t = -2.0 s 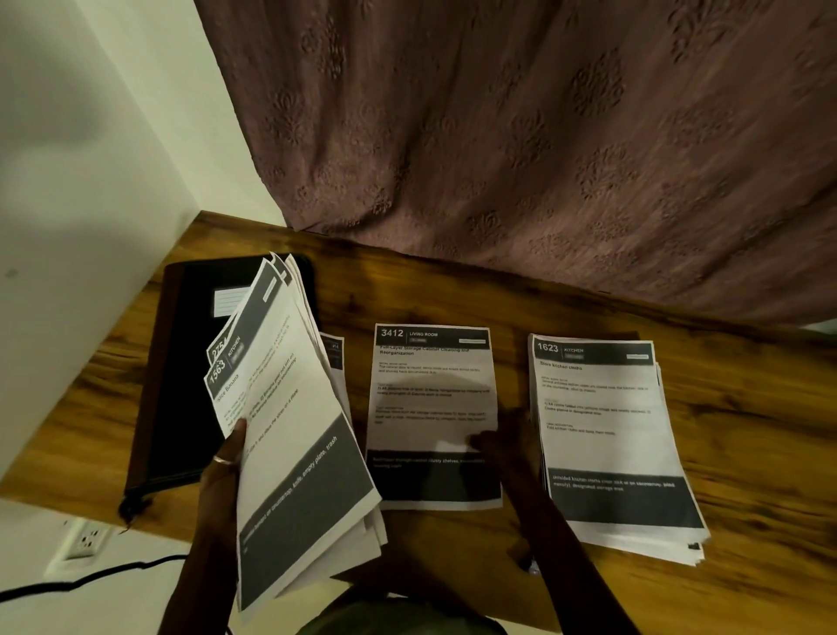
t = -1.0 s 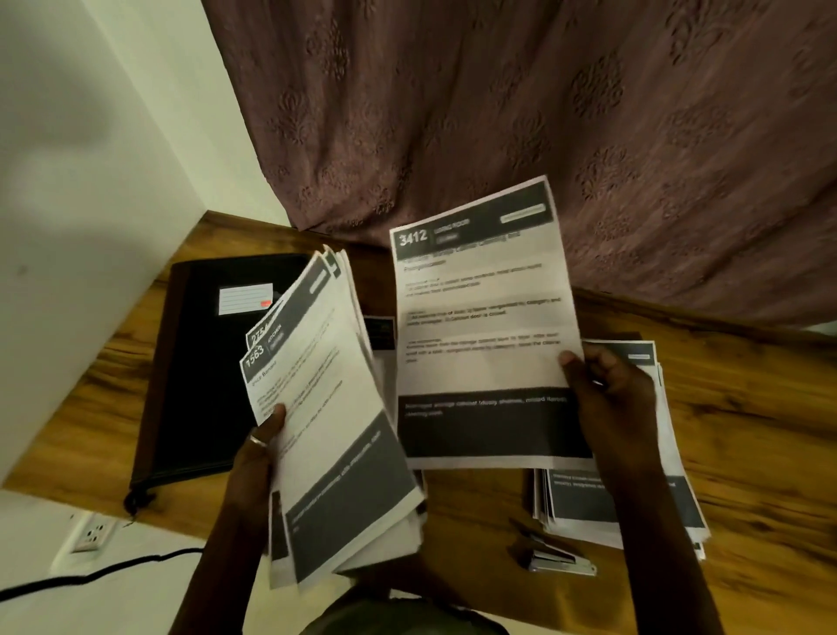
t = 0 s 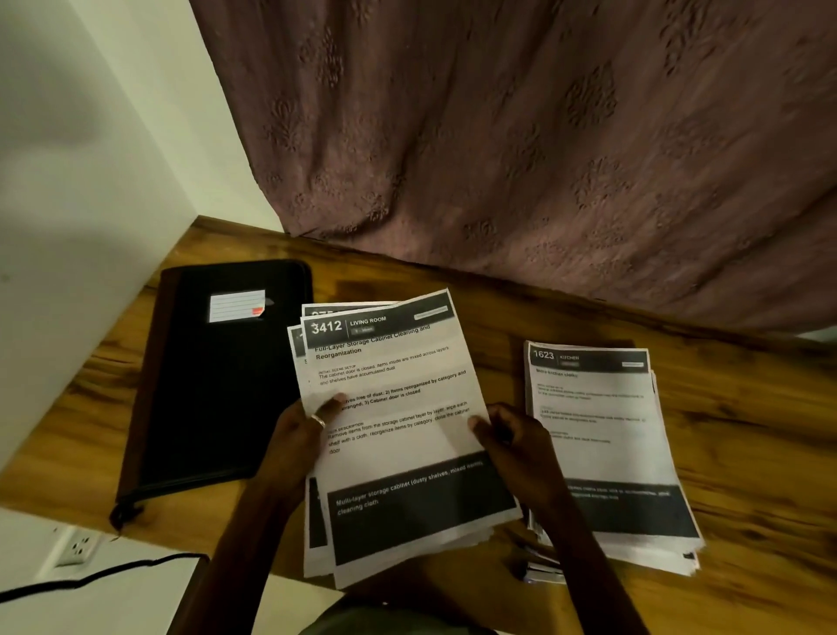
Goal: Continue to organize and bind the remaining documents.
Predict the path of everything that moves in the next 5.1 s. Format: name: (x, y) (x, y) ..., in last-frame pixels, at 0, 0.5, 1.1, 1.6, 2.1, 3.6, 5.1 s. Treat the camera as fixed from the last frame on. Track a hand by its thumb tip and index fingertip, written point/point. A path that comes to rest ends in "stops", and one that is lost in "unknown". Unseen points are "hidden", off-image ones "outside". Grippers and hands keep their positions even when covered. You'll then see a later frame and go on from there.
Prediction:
printed sheet numbered 3412: (399, 432) (399, 429) (400, 426) (434, 372) (439, 386) (431, 449) (419, 442)
sheaf of printed pages: (386, 439) (390, 434) (396, 430) (435, 362) (440, 375) hidden hidden
small blue and silver stapler: (543, 568) (543, 568) (543, 568) (543, 568) (543, 568) hidden (572, 476)

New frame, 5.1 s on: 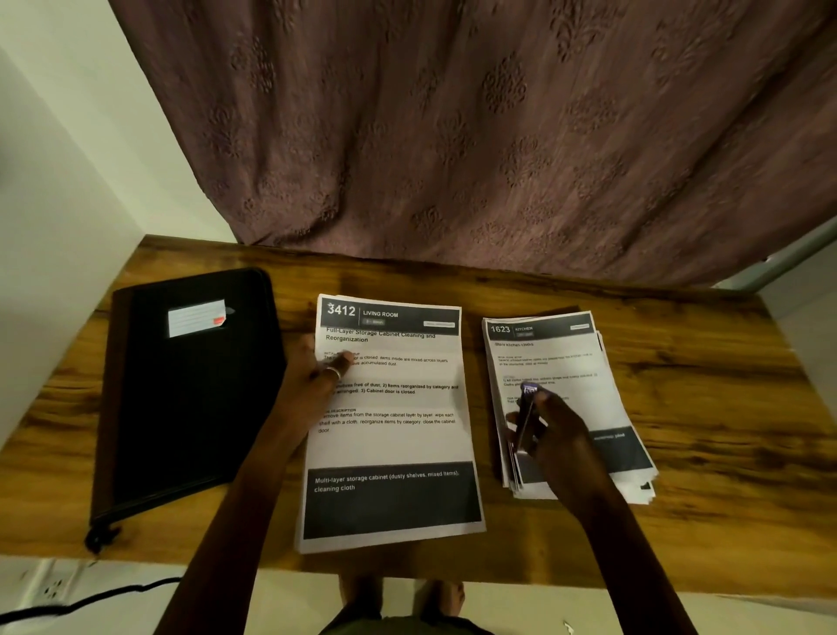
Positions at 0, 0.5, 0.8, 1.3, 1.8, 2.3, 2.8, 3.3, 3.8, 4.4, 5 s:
printed sheet numbered 3412: (391, 416) (396, 425) (400, 433) (397, 427) (395, 425) (393, 431) (396, 438) stops
small blue and silver stapler: (527, 416) (463, 310) (424, 301) (424, 300) (426, 297) (412, 307) (416, 313) (386, 315) (377, 316) (382, 315) (375, 318)
left hand: (347, 355)/(338, 346) (366, 358)/(358, 345) (374, 364)/(366, 344) (367, 329)/(376, 333) (366, 331)/(373, 339) (365, 338)/(371, 345) (367, 338)/(374, 346) (372, 337)/(378, 347) (370, 343)/(375, 350) stops
right hand: (538, 401)/(519, 395) (427, 318)/(437, 305) (394, 330)/(403, 306) (402, 324)/(405, 309) (403, 277)/(401, 279) (391, 307)/(380, 303) (394, 319)/(380, 306) (389, 348)/(375, 325) (380, 337)/(413, 324) (373, 340)/(378, 335) (374, 336)/(373, 331)

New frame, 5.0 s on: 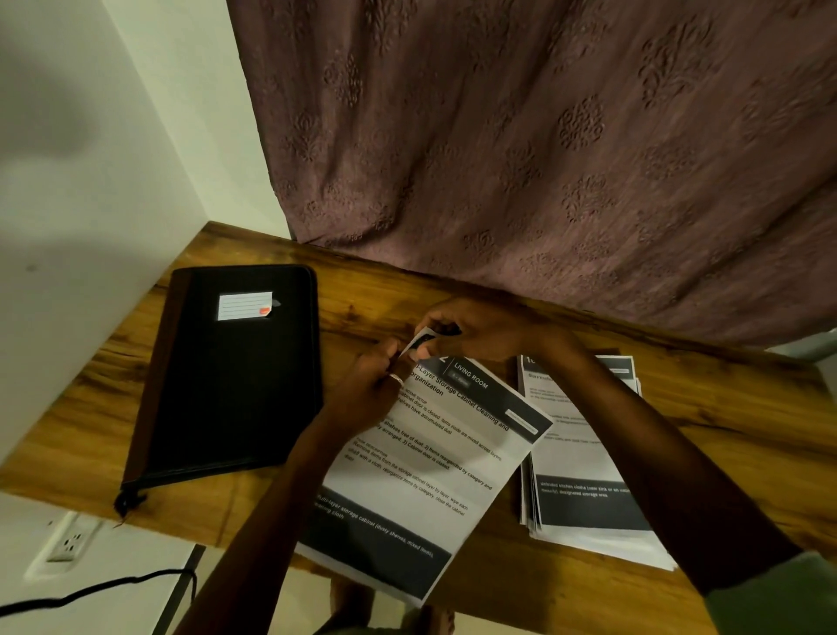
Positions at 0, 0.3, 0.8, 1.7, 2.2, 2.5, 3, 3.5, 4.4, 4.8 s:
printed sheet numbered 3412: (424, 461) (414, 452) (430, 419) (585, 437) (593, 442) (595, 440) (587, 441) (588, 442) (584, 442) (591, 439)
stack of documents numbered 1623: (579, 458) (579, 458) (579, 458) (579, 458) (579, 458) (579, 458) (579, 458) (579, 458) (691, 451) (692, 445)
small blue and silver stapler: (429, 336) (493, 309) (524, 427) (662, 433) (669, 447) (654, 438) (681, 451) (672, 451) (683, 466) (683, 466)
left hand: (408, 359)/(412, 370) (391, 345)/(398, 352) (361, 326)/(371, 332) (538, 414)/(525, 395) (554, 423)/(522, 402) (552, 429)/(530, 399) (540, 435)/(519, 400) (541, 437)/(519, 400) (545, 425)/(522, 413) (556, 416)/(545, 403)
right hand: (419, 352)/(416, 346) (485, 288)/(473, 284) (515, 383)/(493, 379) (630, 430)/(639, 425) (662, 442)/(659, 448) (642, 435)/(640, 436) (678, 452)/(695, 442) (662, 445)/(673, 442) (619, 446)/(647, 447) (619, 438)/(632, 427)

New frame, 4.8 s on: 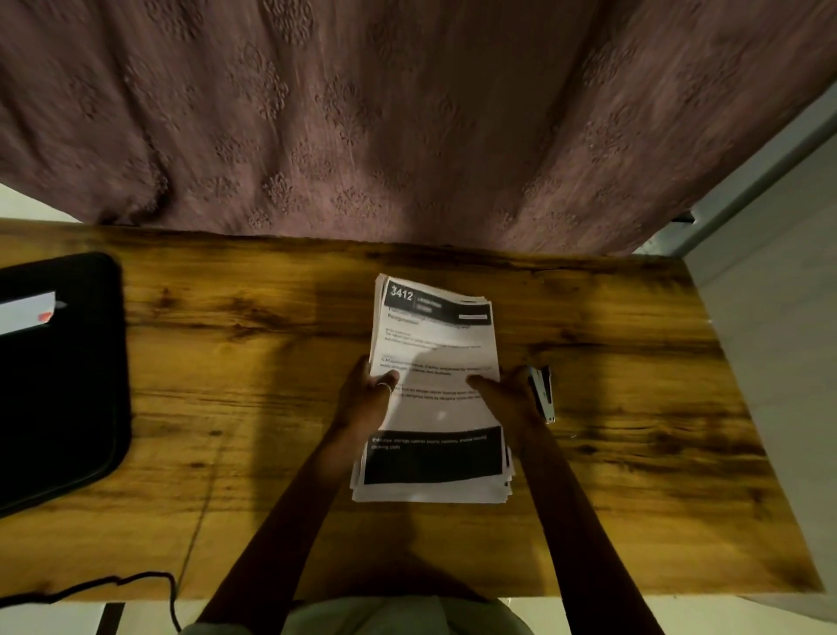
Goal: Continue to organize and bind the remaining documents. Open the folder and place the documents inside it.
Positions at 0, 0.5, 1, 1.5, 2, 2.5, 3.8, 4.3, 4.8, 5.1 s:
printed sheet numbered 3412: (434, 386) (418, 309) (411, 327) (408, 388) (408, 392) (399, 392) stops
stack of documents numbered 1623: (434, 393) (422, 309) (413, 320) (408, 392) (408, 396) (397, 396) stops
black zip folder with white label: (46, 377) (46, 377) (46, 377) (46, 377) (46, 377) (46, 377) (64, 385) (97, 385) (237, 372) (239, 374)
left hand: (395, 370)/(388, 357) (359, 324)/(349, 305) (350, 316)/(332, 303) (358, 349)/(347, 332) (355, 381)/(338, 359) (340, 388)/(319, 362) outside (7, 424)/outside (127, 418)/(103, 385) (114, 432)/(104, 395)
right hand: (467, 378)/(481, 363) (473, 332)/(474, 314) (479, 327)/(494, 311) (458, 343)/(474, 330) (456, 364)/(480, 355) (414, 377)/(440, 356) (77, 400)/(125, 373) (131, 410)/(163, 393) (272, 422)/(286, 419) (250, 436)/(274, 419)

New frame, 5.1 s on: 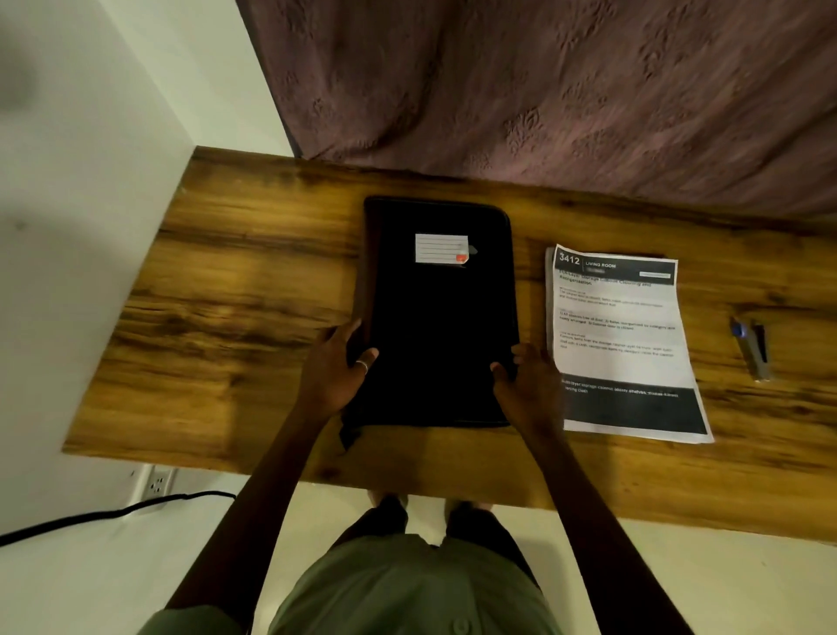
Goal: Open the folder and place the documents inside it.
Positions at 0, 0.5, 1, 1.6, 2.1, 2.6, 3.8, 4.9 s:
left hand: (375, 352)/(355, 319) (364, 428)/(353, 367) (358, 434)/(350, 381) (366, 421)/(368, 393) (334, 437)/(340, 390) (328, 444)/(341, 398) (343, 445)/(351, 390) (392, 374)/(366, 323)
right hand: (491, 367)/(505, 354) (404, 429)/(409, 434) (382, 430)/(374, 436) (397, 438)/(391, 433) (380, 437)/(376, 424) (365, 432)/(359, 427) (524, 371)/(521, 393) (525, 277)/(518, 285)

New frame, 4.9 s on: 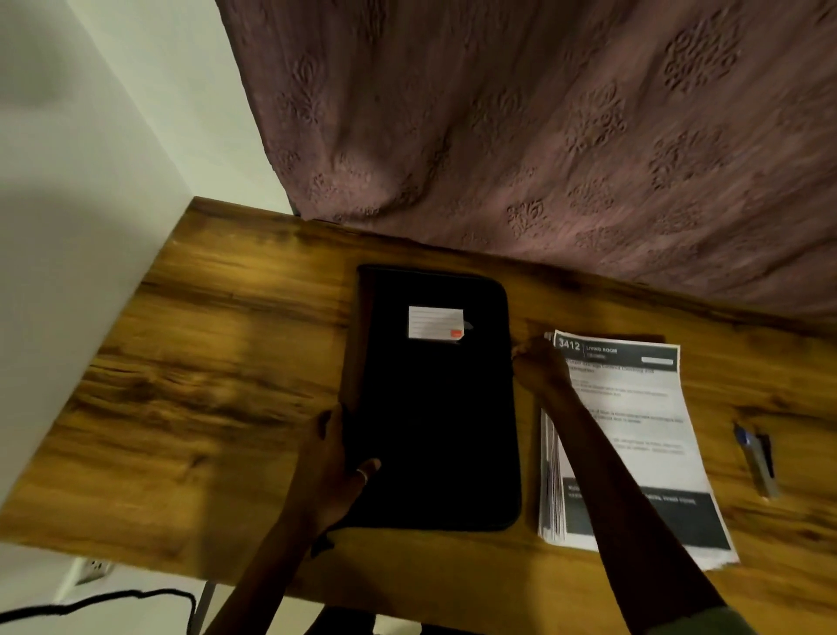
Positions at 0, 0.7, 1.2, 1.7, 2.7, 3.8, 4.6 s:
black zip folder with white label: (432, 397) (431, 396) (430, 398) (427, 395) (424, 396) (384, 402) (304, 394)
left hand: (373, 464)/(349, 403) (376, 459)/(332, 409) (379, 459)/(333, 398) (379, 459)/(334, 400) (452, 538)/(446, 500) (331, 536)/(310, 484) (135, 478)/(68, 467)
right hand: (522, 362)/(515, 371) (474, 269)/(477, 276) (387, 260)/(392, 269) (362, 268)/(375, 272) (487, 305)/(495, 287) (376, 291)/(372, 269) (250, 414)/(268, 368)

